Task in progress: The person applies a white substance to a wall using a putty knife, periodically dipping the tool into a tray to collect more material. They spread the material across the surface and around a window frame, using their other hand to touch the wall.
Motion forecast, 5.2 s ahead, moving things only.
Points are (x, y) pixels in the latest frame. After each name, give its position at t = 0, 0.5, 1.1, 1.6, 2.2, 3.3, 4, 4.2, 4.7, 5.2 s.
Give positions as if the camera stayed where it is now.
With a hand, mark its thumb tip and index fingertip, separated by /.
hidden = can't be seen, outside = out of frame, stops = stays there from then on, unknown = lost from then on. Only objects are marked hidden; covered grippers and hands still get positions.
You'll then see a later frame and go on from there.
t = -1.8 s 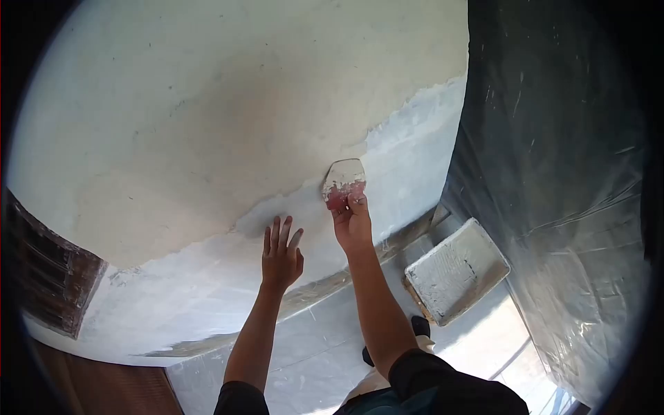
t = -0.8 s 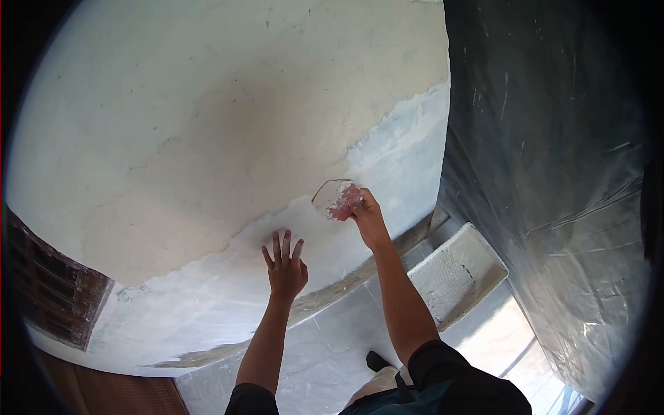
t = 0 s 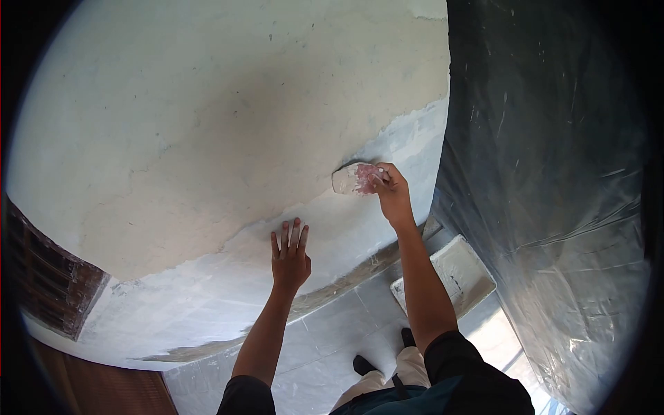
paint-covered wide brush with red handle: (358, 178) (357, 161) (355, 158) (344, 169) (347, 168) (354, 165) (327, 185) (367, 159) (370, 157) (343, 165)
right hand: (369, 175)/(370, 169) (368, 158)/(367, 146) (367, 154)/(365, 141) (359, 164)/(355, 151) (362, 163)/(360, 150) (371, 159)/(366, 149) (339, 180)/(337, 170) (378, 157)/(379, 147) (385, 151)/(387, 145) (361, 160)/(362, 151)

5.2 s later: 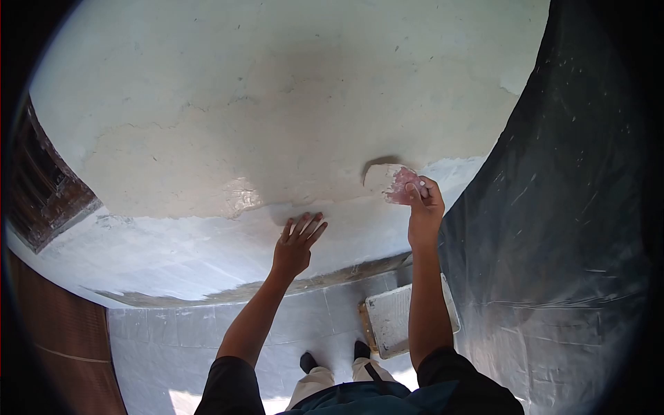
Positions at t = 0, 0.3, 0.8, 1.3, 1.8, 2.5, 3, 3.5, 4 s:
paint-covered wide brush with red handle: (391, 183) (414, 184) (396, 193) (408, 193) (420, 234) (426, 350) (424, 353) (436, 346) (440, 319)
left hand: (305, 245)/(326, 222) (304, 244)/(324, 223) (305, 245)/(325, 224) (304, 249)/(326, 226) (320, 265)/(342, 244) (379, 336)/(395, 321) (381, 347)/(395, 333) stops
right hand: (409, 185)/(411, 177) (426, 184)/(429, 178) (410, 195)/(413, 187) (420, 195)/(423, 188) (433, 236)/(433, 230) (430, 351)/(434, 350) (429, 356)/(432, 355) (443, 348)/(446, 346) (441, 319)/(444, 314)

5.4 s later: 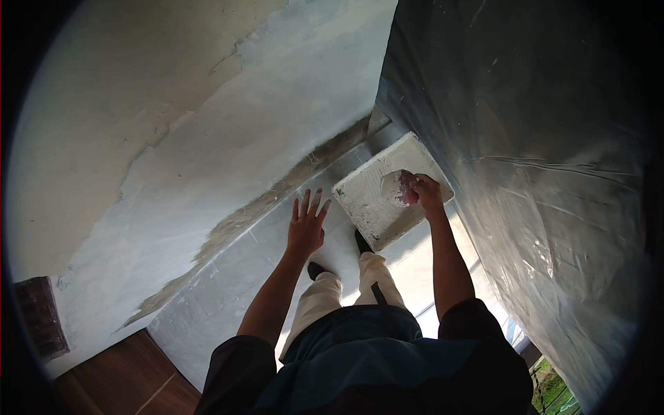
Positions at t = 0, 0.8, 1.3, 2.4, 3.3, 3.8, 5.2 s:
paint-covered wide brush with red handle: (400, 188) (262, 95) (258, 93) (252, 93) (222, 50) (223, 70) (266, 63)
left hand: (319, 226)/(329, 200) (213, 178)/(224, 145) (207, 171)/(220, 146) (215, 168)/(221, 137) (215, 171)/(217, 133) (213, 174)/(217, 136) unknown
right hand: (410, 182)/(410, 177) (281, 115)/(276, 92) (269, 120)/(259, 100) (280, 95)/(261, 87) (244, 37)/(228, 25) (243, 57)/(229, 45) (283, 51)/(280, 42)

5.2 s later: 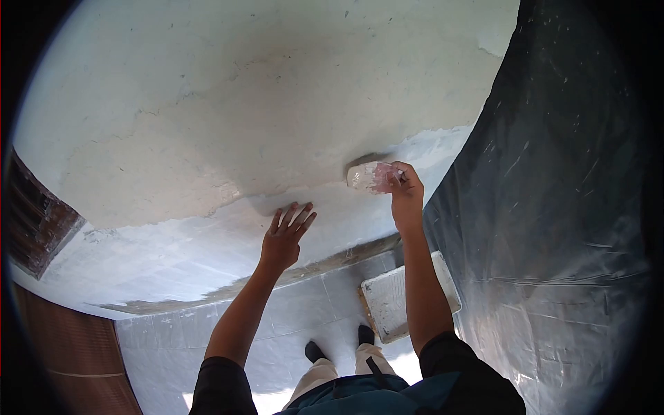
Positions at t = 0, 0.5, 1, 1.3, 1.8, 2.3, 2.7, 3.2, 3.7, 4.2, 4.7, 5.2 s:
paint-covered wide brush with red handle: (373, 177) (367, 174) (395, 172) (393, 173) (392, 174) (354, 181) (374, 181) (382, 170) (380, 176) (388, 175) (384, 168) (396, 167)
right hand: (387, 174)/(387, 166) (380, 170)/(379, 161) (404, 168)/(403, 158) (405, 169)/(404, 160) (408, 171)/(409, 161) (371, 181)/(370, 169) (390, 179)/(391, 169) (394, 169)/(393, 160) (394, 174)/(393, 164) (400, 173)/(400, 162) (399, 166)/(399, 155) (409, 166)/(412, 157)

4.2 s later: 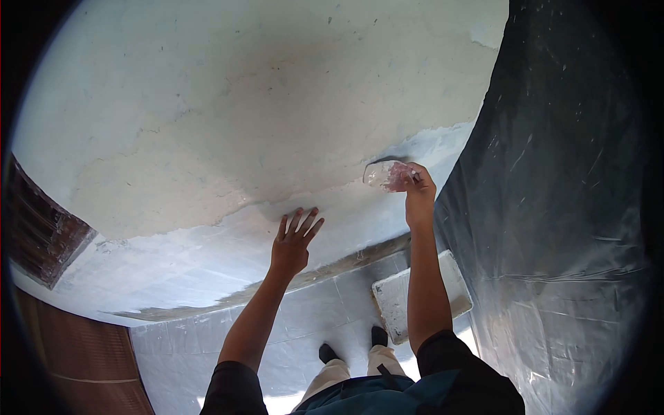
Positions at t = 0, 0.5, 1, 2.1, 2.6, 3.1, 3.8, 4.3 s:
paint-covered wide brush with red handle: (390, 176) (386, 170) (397, 169) (390, 174) (391, 169) (376, 180) (409, 192) (450, 270)
right hand: (402, 174)/(402, 162) (401, 167)/(400, 156) (411, 166)/(413, 157) (405, 170)/(405, 161) (401, 167)/(401, 157) (391, 174)/(391, 165) (424, 191)/(425, 183) (457, 267)/(456, 264)

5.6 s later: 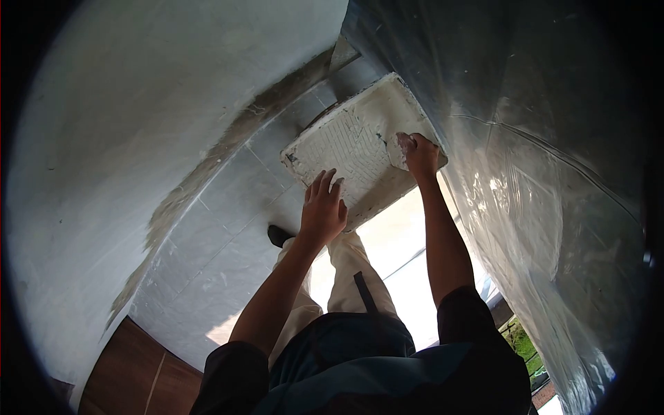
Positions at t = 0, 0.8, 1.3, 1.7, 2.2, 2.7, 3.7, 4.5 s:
paint-covered wide brush with red handle: (402, 150) (368, 154) (274, 174) (154, 230) (72, 294) (62, 324) hidden (44, 334)
left hand: (339, 203)/(339, 179) (263, 245)/(243, 216) (191, 284)/(161, 257) (137, 317)/(99, 295) (100, 335)/(68, 325) unknown
right hand: (406, 140)/(408, 140) (387, 149)/(382, 141) (299, 181)/(288, 153) (184, 251)/(157, 204) (82, 310)/(61, 277) (65, 330)/(54, 314) unknown

